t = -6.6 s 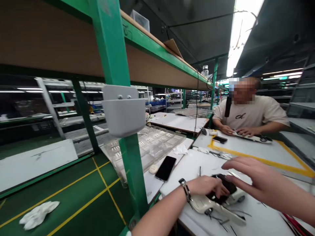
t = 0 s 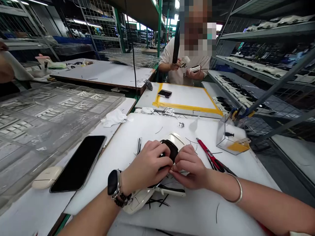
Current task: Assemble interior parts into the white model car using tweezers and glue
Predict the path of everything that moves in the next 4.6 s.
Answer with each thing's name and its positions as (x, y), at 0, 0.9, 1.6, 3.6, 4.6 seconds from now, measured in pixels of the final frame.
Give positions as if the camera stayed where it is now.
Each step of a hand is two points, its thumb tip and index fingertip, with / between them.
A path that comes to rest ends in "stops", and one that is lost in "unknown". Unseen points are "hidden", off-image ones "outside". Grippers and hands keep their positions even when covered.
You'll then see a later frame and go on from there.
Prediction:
translucent glue bottle: (193, 125) (199, 124) (199, 167) (207, 163) (196, 129)
left hand: (170, 163)/(170, 168) (167, 163)/(168, 165) (170, 162)/(170, 163) (168, 163)/(170, 165) (164, 168)/(165, 173)
right hand: (173, 169)/(177, 172) (196, 122)/(203, 124) (189, 168)/(201, 170) (203, 158)/(209, 160) (225, 176)/(212, 174)

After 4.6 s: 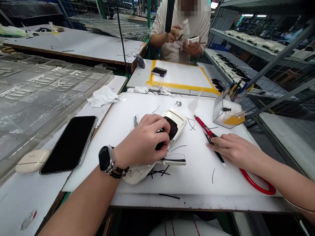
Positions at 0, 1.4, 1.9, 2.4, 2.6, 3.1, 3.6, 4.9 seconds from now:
metal tweezers: (215, 149) (200, 134) (201, 137) stops
black smartphone: (70, 144) (70, 144) (79, 136) (76, 138) (78, 138) (77, 139) (79, 138) (76, 135)
left hand: (164, 142)/(165, 146) (116, 118)/(94, 97) (94, 135)/(69, 122) (87, 144)/(60, 134) (90, 146)/(68, 135) (87, 141)/(73, 135) (87, 140)/(71, 136) (91, 137)/(61, 125)
right hand: (220, 146)/(208, 146) (186, 138)/(194, 139) (186, 140)/(194, 142) stops

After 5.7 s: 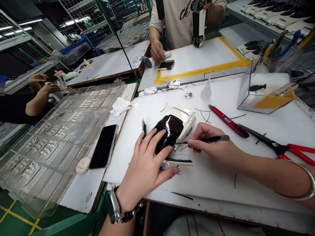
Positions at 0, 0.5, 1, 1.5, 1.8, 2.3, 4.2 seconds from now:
white model car: (165, 136) (166, 135) (166, 134) (166, 134) (165, 134) (165, 135) (155, 148)
left hand: (177, 166)/(173, 148) (178, 163)/(173, 146) (182, 161)/(167, 151) (185, 167)/(173, 149) (186, 167)/(175, 150) (185, 167)/(175, 149) (121, 149)/(130, 155)

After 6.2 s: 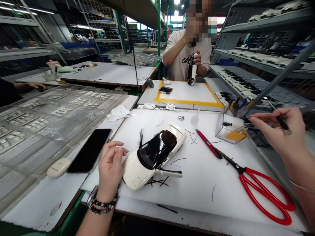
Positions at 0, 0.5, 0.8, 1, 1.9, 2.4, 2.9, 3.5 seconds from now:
white model car: (155, 154) (155, 154) (155, 154) (155, 154) (155, 154) (155, 154) (160, 151) (160, 149)
metal tweezers: (280, 119) (253, 129) (233, 138) (216, 144) hidden hidden outside (292, 121)
thin applicator stick: (246, 121) (220, 132) (199, 141) (182, 149) hidden hidden (260, 125) (261, 125)
left hand: (121, 148)/(126, 156) (123, 149)/(127, 157) (123, 149)/(128, 156) (122, 149)/(127, 157) (126, 155)/(129, 161) (136, 164)/(131, 162) (173, 173)/(171, 145) (169, 155)/(166, 135)

